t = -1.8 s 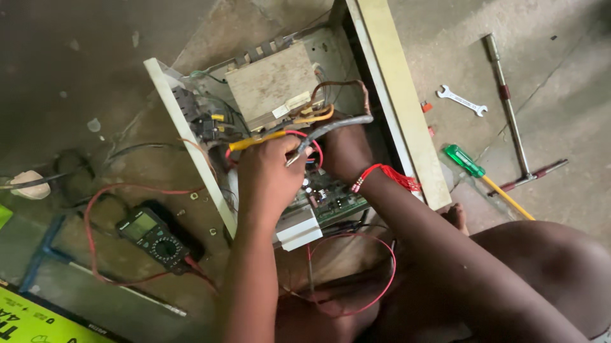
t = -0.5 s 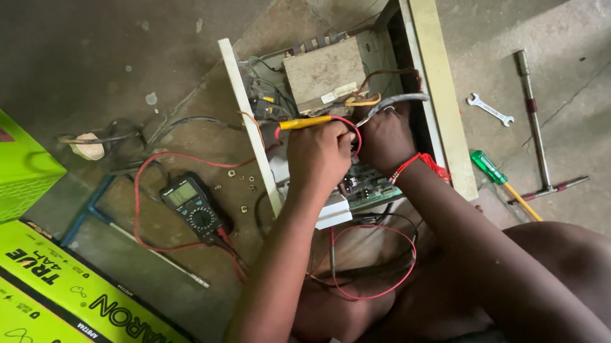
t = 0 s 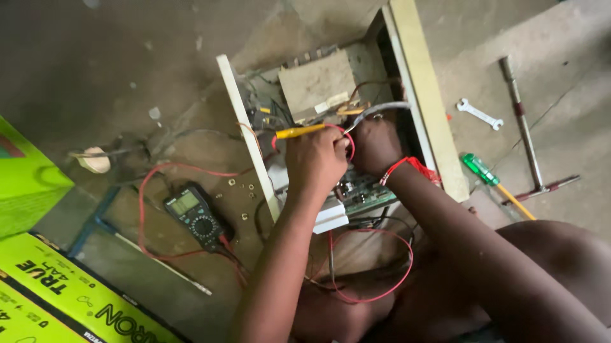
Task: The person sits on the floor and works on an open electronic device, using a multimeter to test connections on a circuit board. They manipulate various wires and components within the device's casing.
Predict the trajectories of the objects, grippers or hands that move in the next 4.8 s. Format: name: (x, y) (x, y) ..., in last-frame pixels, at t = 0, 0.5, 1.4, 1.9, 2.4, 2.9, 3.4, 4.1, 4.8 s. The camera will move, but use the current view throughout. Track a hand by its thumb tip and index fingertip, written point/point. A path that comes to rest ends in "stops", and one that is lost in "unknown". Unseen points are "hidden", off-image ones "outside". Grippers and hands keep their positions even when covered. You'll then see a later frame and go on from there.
thick red wire with yellow sleeve: (345, 132) (343, 130) (343, 130) (343, 130) (347, 136) (340, 134) (351, 140) (353, 138) (357, 139)
left hand: (347, 141)/(338, 144) (352, 157)/(348, 150) (300, 151)/(298, 141) (303, 153)/(299, 145) (344, 167)/(343, 162) (335, 160)/(331, 151) (314, 160)/(319, 151) (316, 152)/(316, 144) (319, 157)/(324, 145)
right hand: (351, 146)/(357, 139) (375, 155)/(372, 141) (349, 160)/(347, 158) (363, 154)/(364, 147) (353, 158)/(345, 156) (351, 159)/(348, 150) (351, 157)/(346, 148) (352, 156)/(352, 154) (353, 159)/(352, 157)

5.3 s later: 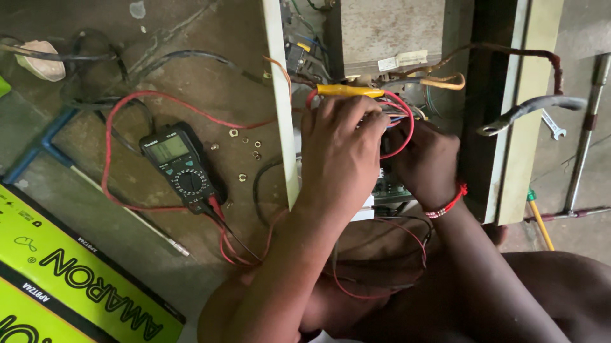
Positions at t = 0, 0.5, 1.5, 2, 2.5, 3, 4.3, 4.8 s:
left hand: (378, 130)/(384, 122) (380, 130)/(385, 121) (383, 132)/(387, 123) (378, 130)/(388, 122) (375, 130)/(387, 122) (375, 134)/(386, 124) (382, 133)/(382, 127) (377, 143)/(388, 131)
right hand: (391, 135)/(393, 129) (394, 136)/(396, 129) (396, 135)/(396, 125) (390, 134)/(394, 130) (391, 134)/(391, 124) (390, 131)/(393, 126) (389, 140)/(393, 135) (376, 146)/(384, 140)

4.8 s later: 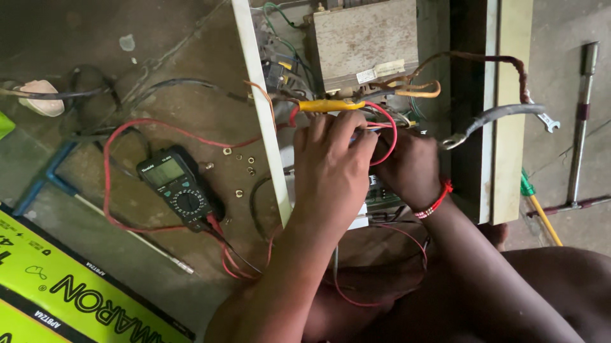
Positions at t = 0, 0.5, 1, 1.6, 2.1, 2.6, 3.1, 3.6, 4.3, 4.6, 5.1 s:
thick red wire with yellow sleeve: (390, 119) (392, 123) (394, 123) (398, 114) (390, 111) (398, 123) (426, 126) (448, 118) (464, 120) (456, 122) (462, 129)
left hand: (361, 149)/(371, 138) (362, 147)/(371, 136) (381, 156)/(378, 146) (337, 143)/(332, 137) (343, 138)/(337, 128) (342, 136)/(339, 138) (354, 141)/(353, 140) (366, 144)/(374, 139) (405, 159)/(405, 150) (405, 156)/(400, 152) (408, 157)/(407, 154)
right hand: (366, 150)/(374, 144) (376, 145)/(382, 143) (397, 159)/(394, 152) (383, 159)/(386, 146) (378, 159)/(376, 149) (373, 147)/(378, 144) (381, 148)/(383, 147) (388, 145)/(394, 141) (385, 162)/(390, 149) (386, 163)/(385, 152) (400, 148)/(399, 137)

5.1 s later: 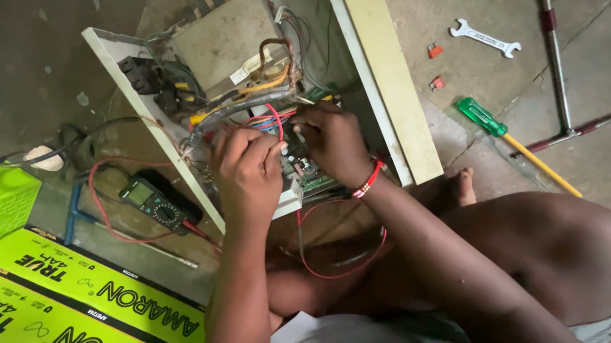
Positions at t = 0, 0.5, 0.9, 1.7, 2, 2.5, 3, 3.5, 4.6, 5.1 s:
thick red wire with yellow sleeve: (276, 115) (280, 111) (280, 106) (294, 95) (299, 95) (299, 95) (291, 99) (295, 99) (305, 111) (274, 60)
left hand: (282, 142)/(275, 141) (281, 142)/(279, 137) (280, 138)/(272, 135) (244, 144)/(236, 140) (205, 137)/(196, 135) (201, 137)/(193, 136) (200, 136)/(193, 133) (202, 136)/(193, 132) (213, 194)/(211, 194) (404, 313)/(400, 306)
right hand: (303, 128)/(294, 119) (290, 148)/(284, 139) (289, 152)/(282, 144) (296, 134)/(295, 128) (298, 135)/(295, 128) (297, 137)/(294, 127) (298, 142)/(289, 130) (300, 140)/(292, 130) (312, 149)/(309, 136) (570, 62)/(542, 38)

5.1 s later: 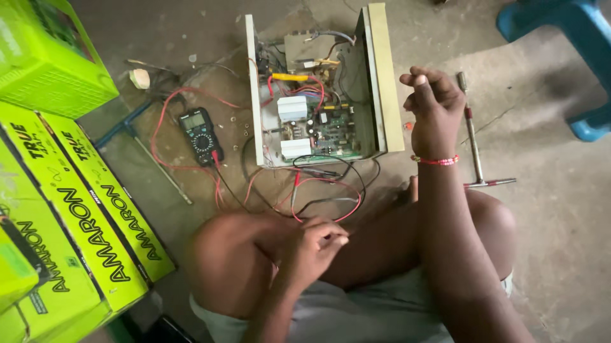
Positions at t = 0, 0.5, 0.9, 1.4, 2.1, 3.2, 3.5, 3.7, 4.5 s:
thin wire with white plug: hidden hidden hidden hidden hidden (339, 106) (345, 118) (343, 118) (336, 130)
left hand: (344, 239)/(343, 236) (343, 204)/(342, 199) (344, 228)/(341, 217) (342, 233)/(339, 220) (344, 235)/(343, 221) (343, 235)/(344, 222) (316, 202)/(335, 196) (313, 211)/(322, 195) (333, 136)/(331, 133)
right hand: (418, 77)/(412, 72) (404, 98)/(397, 95) (324, 54)/(326, 46) (333, 61)/(333, 49) (333, 63)/(338, 55) (345, 107)/(339, 99) (350, 120)/(344, 110) (348, 120)/(344, 111) (344, 130)/(342, 113)

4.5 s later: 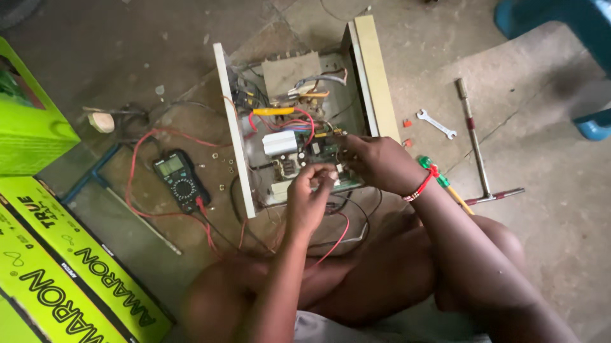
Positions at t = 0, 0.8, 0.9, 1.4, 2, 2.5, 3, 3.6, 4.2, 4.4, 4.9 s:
thin wire with white plug: (339, 166) (337, 167) (337, 168) (338, 169) (344, 177) (338, 162) (344, 156) stops
left hand: (336, 174)/(334, 169) (334, 174)/(328, 171) (334, 174)/(328, 170) (336, 180)/(333, 173) (346, 190)/(342, 185) (284, 165)/(281, 156) (282, 159)/(279, 151) stops
right hand: (347, 165)/(343, 146) (368, 151)/(359, 140) (366, 157)/(355, 145) (348, 176)/(340, 167) (352, 181)/(351, 175) (357, 174)/(338, 169) (359, 167)/(349, 169) (357, 172)/(356, 175) (358, 173)/(358, 177) (356, 175)/(356, 178) (353, 176)/(356, 177)

